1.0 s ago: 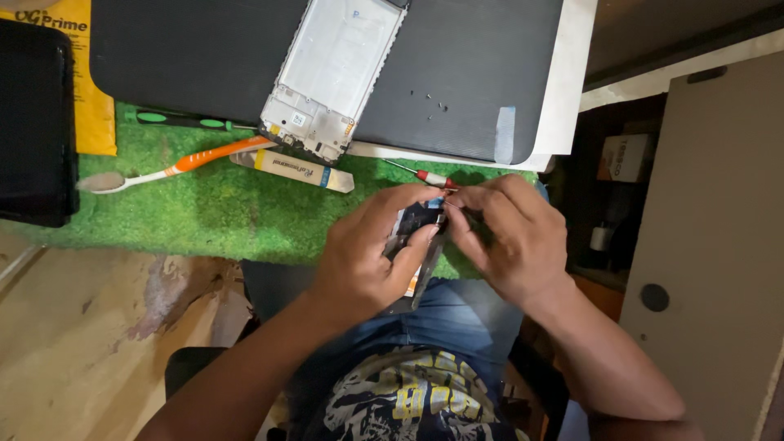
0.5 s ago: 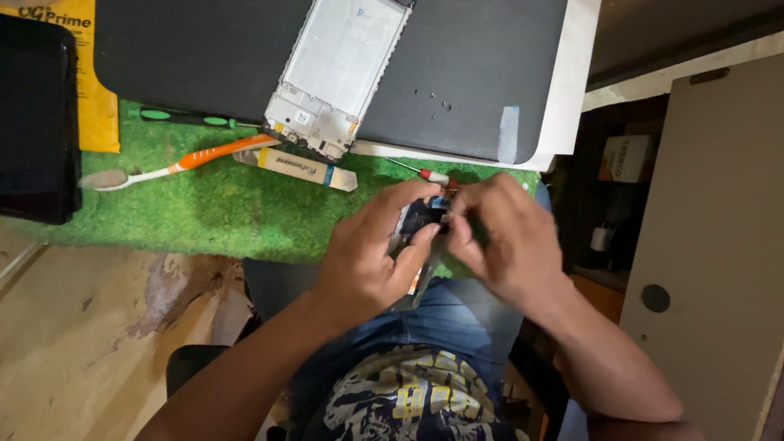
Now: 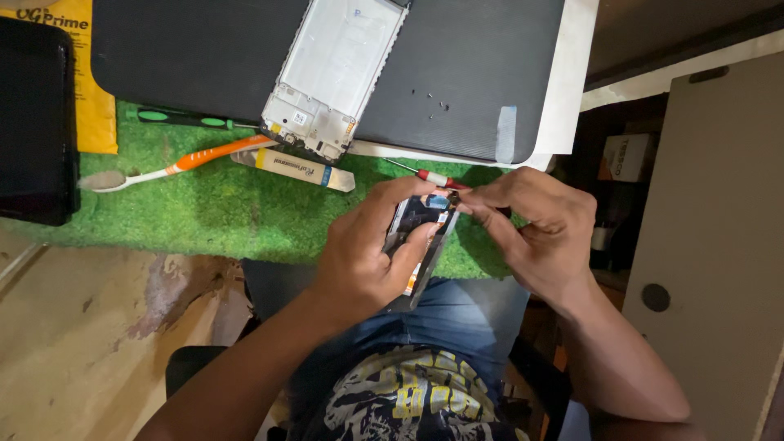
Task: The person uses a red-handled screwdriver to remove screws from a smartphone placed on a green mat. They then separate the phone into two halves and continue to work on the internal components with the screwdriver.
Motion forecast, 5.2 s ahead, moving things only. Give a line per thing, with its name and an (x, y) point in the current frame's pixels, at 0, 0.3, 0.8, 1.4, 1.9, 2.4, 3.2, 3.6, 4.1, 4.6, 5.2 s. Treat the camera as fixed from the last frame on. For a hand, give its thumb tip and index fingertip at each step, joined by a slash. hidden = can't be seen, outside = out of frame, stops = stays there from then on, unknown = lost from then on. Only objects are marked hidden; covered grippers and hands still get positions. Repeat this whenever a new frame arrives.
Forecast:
left hand: (432, 226)/(426, 185) (430, 224)/(415, 193) (428, 220)/(410, 191) (430, 221)/(409, 194) (432, 221)/(411, 197) (429, 221)/(408, 195) (429, 228)/(417, 210) (432, 228)/(418, 208) (432, 220)/(416, 195) (433, 221)/(417, 189) (434, 226)/(428, 193)
right hand: (467, 205)/(467, 198) (462, 206)/(464, 196) (457, 207)/(466, 199) (458, 208)/(461, 198) (462, 202)/(461, 204) (456, 204)/(459, 197) (448, 212)/(459, 202) (450, 215)/(457, 207) (445, 235)/(451, 232) (465, 206)/(479, 197) (468, 204)/(474, 185)

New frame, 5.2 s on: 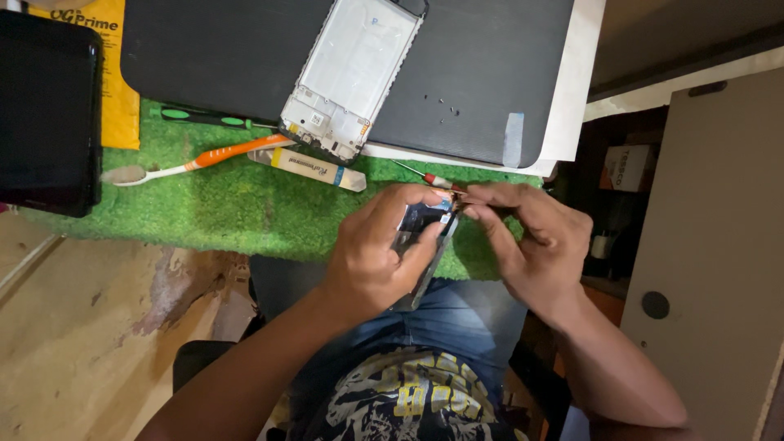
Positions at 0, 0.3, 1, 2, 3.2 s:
small blue adhesive film: (443, 205) (446, 206) (439, 207) (514, 159) (516, 158)
right hand: (473, 208)/(479, 190) (464, 212)/(476, 199) (450, 221)/(460, 209) (531, 170)/(535, 161) (481, 213)/(492, 199)

